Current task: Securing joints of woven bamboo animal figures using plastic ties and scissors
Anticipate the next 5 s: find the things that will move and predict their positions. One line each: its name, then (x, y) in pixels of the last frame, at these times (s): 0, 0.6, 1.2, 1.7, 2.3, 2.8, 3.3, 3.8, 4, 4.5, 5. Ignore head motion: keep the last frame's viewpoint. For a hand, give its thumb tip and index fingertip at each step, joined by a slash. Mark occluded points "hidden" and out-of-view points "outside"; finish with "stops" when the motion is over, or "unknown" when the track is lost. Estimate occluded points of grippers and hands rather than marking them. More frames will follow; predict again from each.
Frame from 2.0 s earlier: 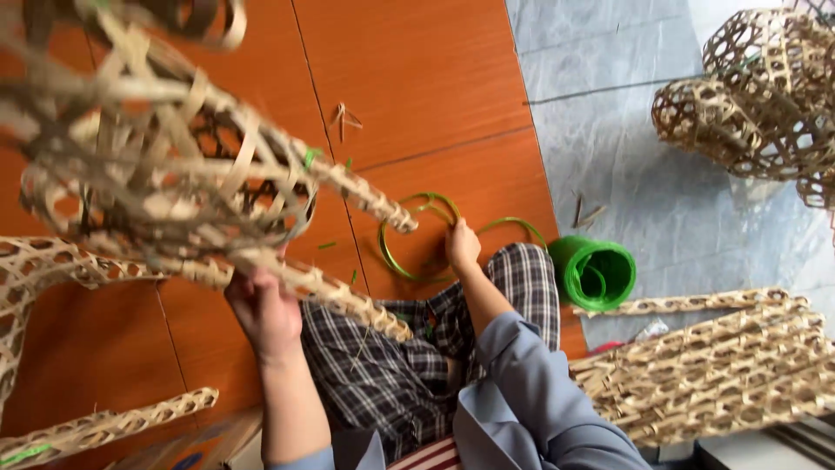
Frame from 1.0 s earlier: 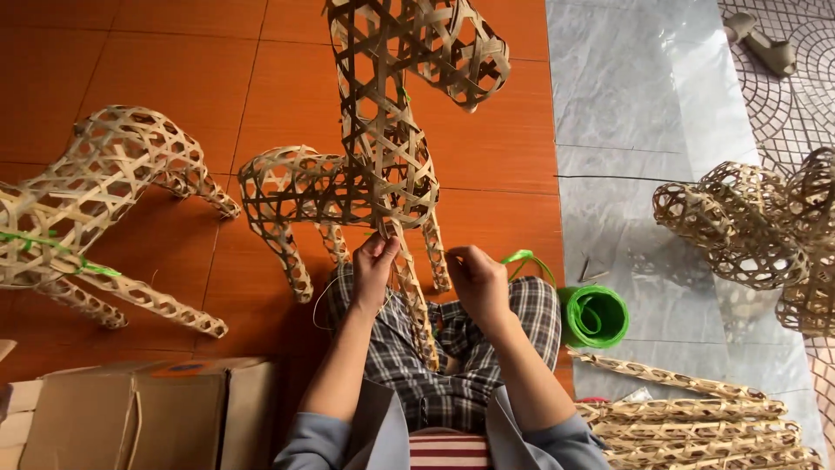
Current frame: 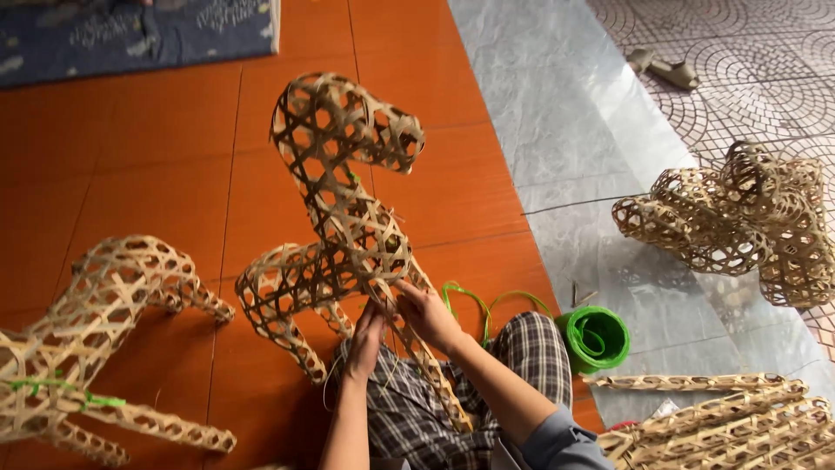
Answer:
small woven bamboo horse: (346, 242) (348, 235) (347, 247) (348, 242) (370, 229) (373, 230) (370, 234) (371, 240) (367, 241) (375, 241) (376, 238)
green plastic tie strip: (459, 300) (470, 309) (472, 310) (475, 321) (465, 329) (435, 354) (429, 336) (424, 336) (412, 321) (446, 354) (435, 340)
left hand: (383, 310)/(381, 285) (382, 304)/(386, 307) (375, 319)/(376, 332) (382, 308)/(386, 308) (394, 311)/(391, 305) (391, 314)/(385, 311) (385, 300)/(387, 296) (383, 309)/(383, 320) (395, 301)/(395, 320) (400, 300)/(405, 304) (403, 299)/(405, 298)
right hand: (399, 303)/(389, 283) (402, 298)/(389, 285) (405, 297)/(408, 297) (388, 310)/(406, 300) (401, 322)/(375, 291) (395, 315)/(392, 305) (398, 300)/(388, 289) (421, 288)/(420, 287) (416, 290)/(411, 293) (405, 307)/(407, 299) (405, 316)/(409, 317)

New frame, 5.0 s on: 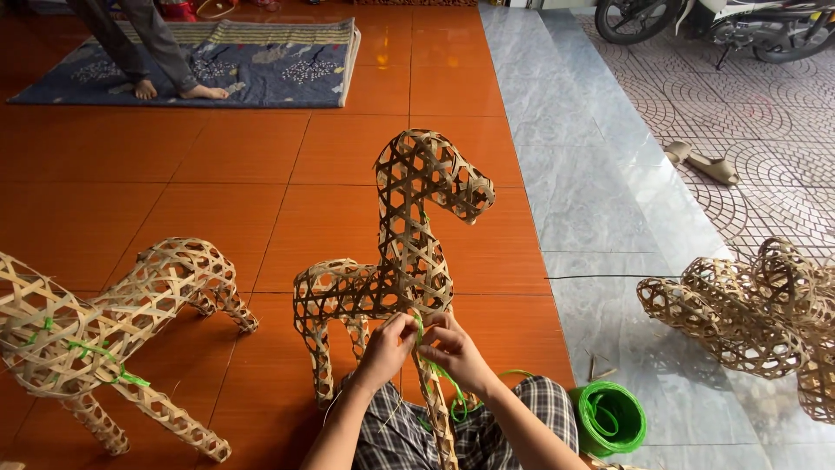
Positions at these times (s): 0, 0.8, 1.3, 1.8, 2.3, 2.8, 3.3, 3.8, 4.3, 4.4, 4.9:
small woven bamboo horse: (402, 272) (405, 270) (402, 273) (407, 272) (414, 273) (413, 271) (421, 243) (401, 234) (405, 240) stops
green plastic tie strip: (441, 379) (409, 346) (447, 410) (441, 393) (443, 394) (417, 339) (451, 387) (443, 402) (434, 399) (432, 400) (442, 390)
left hand: (417, 334)/(419, 333) (409, 338)/(415, 327) (410, 325)/(412, 320) (415, 333)/(391, 307) (416, 341)/(386, 314) (393, 341)/(393, 331) (399, 363)/(392, 349) (406, 349)/(398, 328) (404, 331)/(412, 333) (407, 326)/(418, 324) (405, 342)/(411, 342)
right hand: (416, 348)/(420, 350) (416, 336)/(405, 312) (411, 336)/(412, 331) (416, 333)/(422, 341) (411, 334)/(408, 336) (426, 341)/(421, 332) (415, 402)/(410, 393) (436, 442)/(431, 431) (451, 439)/(453, 442) (442, 443)/(442, 443) (530, 400)/(528, 394)

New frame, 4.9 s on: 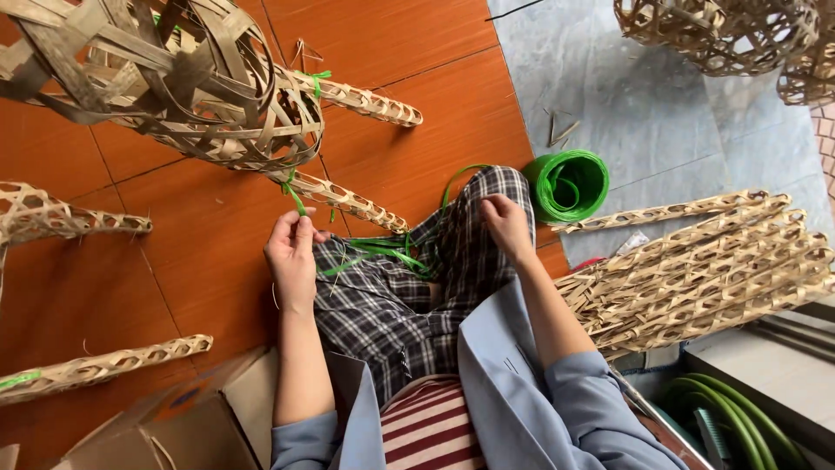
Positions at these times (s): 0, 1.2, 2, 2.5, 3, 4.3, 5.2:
small woven bamboo horse: (209, 91) (209, 91) (209, 91) (209, 91) (209, 91) (225, 102) (215, 108)
gold-handled scissors: hidden (555, 253) (347, 240) (580, 174) (574, 185) stops
green plastic tie strip: (372, 251) (365, 256) (344, 285) (376, 255) (333, 235) (368, 262) (379, 231)
left hand: (305, 216)/(313, 210) (297, 239)/(306, 237) (304, 270)/(317, 271) (347, 277)/(345, 272) (364, 247)/(364, 244) (246, 126)/(252, 116) (247, 135)/(261, 112)
right hand: (479, 203)/(477, 196) (532, 257)/(539, 243) (348, 239)/(361, 243) (567, 192)/(586, 169) (370, 262)/(362, 246) (316, 194)/(341, 164) (355, 169)/(336, 157)

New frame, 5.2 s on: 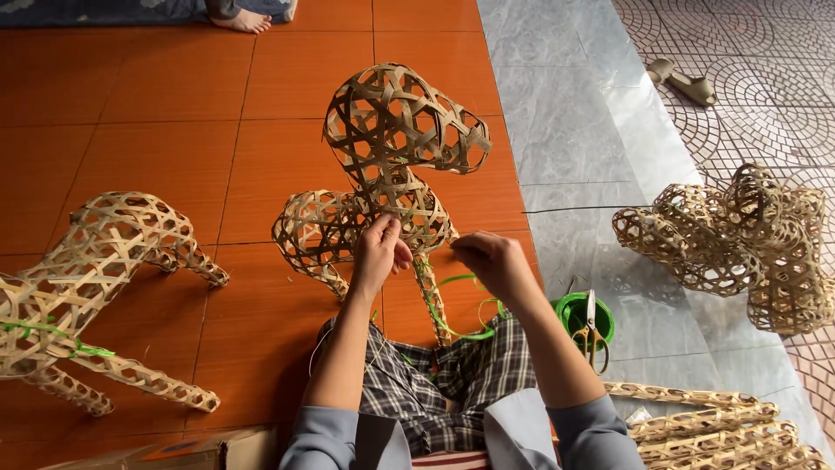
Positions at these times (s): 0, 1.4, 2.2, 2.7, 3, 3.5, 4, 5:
small woven bamboo horse: (388, 202) (396, 213) (402, 213) (388, 196) (396, 204) (404, 207) (409, 204) (415, 203)
green plastic tie strip: (457, 303) (441, 323) (435, 317) (399, 348) (418, 321) (436, 334) (421, 311) (420, 300)
left hand: (395, 222)/(402, 214) (399, 237)/(407, 226) (403, 244)/(403, 243) (390, 231)/(389, 235) (396, 269)/(394, 276) (426, 251)/(428, 246) (424, 254)/(420, 254) (424, 248)/(419, 258)
right hand: (461, 253)/(452, 243) (416, 239)/(417, 252) (420, 256)/(425, 260) (401, 227)/(398, 233) (402, 237)/(406, 249) (430, 267)/(437, 227) (422, 257)/(426, 258) (453, 235)/(460, 236)

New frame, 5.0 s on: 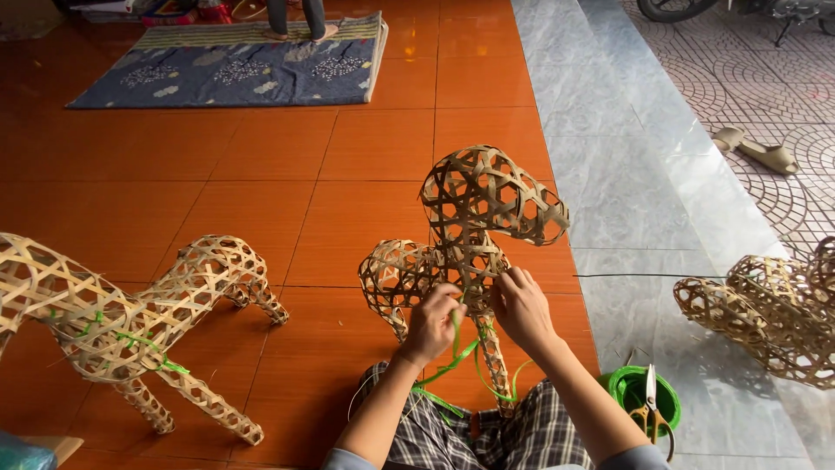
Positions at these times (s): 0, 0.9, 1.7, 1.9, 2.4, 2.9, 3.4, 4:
small woven bamboo horse: (457, 258) (455, 257) (451, 260) (450, 258) (441, 249) stops
green plastic tie strip: (457, 352) (458, 355) (528, 343) (522, 341) (486, 350) (472, 355) (497, 294) (490, 306)
left hand: (463, 302)/(458, 311) (471, 293)/(475, 297) (466, 301)/(468, 303) (459, 295)/(464, 295) (453, 287)/(454, 284) (461, 293)/(446, 276) (454, 297)/(442, 279) (463, 294)/(464, 277)
right hand: (493, 291)/(498, 292) (479, 303)/(477, 298) (472, 307)/(470, 280) (466, 302)/(466, 291) (466, 300)/(462, 292) (460, 301)/(462, 300) (454, 297)/(451, 297) (463, 307)/(464, 304)

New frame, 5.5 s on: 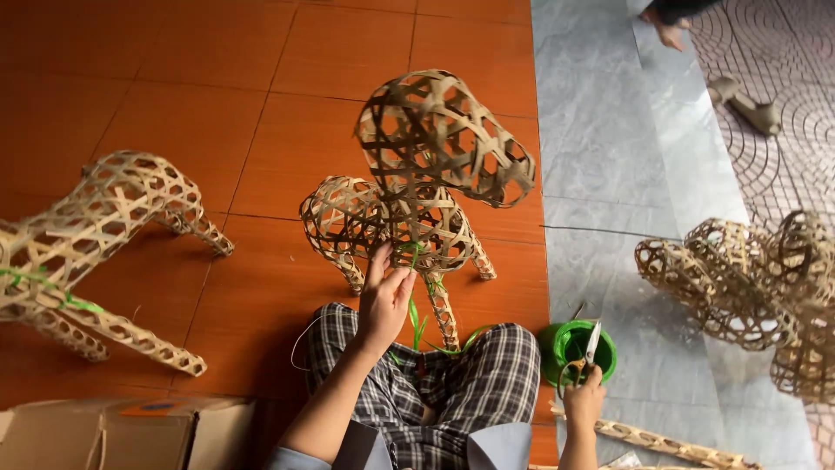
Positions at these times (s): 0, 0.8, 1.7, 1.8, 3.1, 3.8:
gold-handled scissors: (586, 362) (442, 303) (571, 346) (589, 371) (605, 387) (605, 387)
green plastic tie strip: (415, 313) (409, 321) (416, 322) (419, 330) (440, 355) (445, 367)
left hand: (413, 275)/(411, 273) (397, 277)/(405, 281) (367, 291)/(380, 292) (365, 296)/(378, 297) (420, 385)/(422, 389) (417, 368)/(425, 375)
right hand: (567, 383)/(592, 367) (458, 314)/(439, 288) (558, 358)/(578, 350) (572, 371)/(595, 365) (468, 337)/(448, 331) (475, 378)/(471, 350)

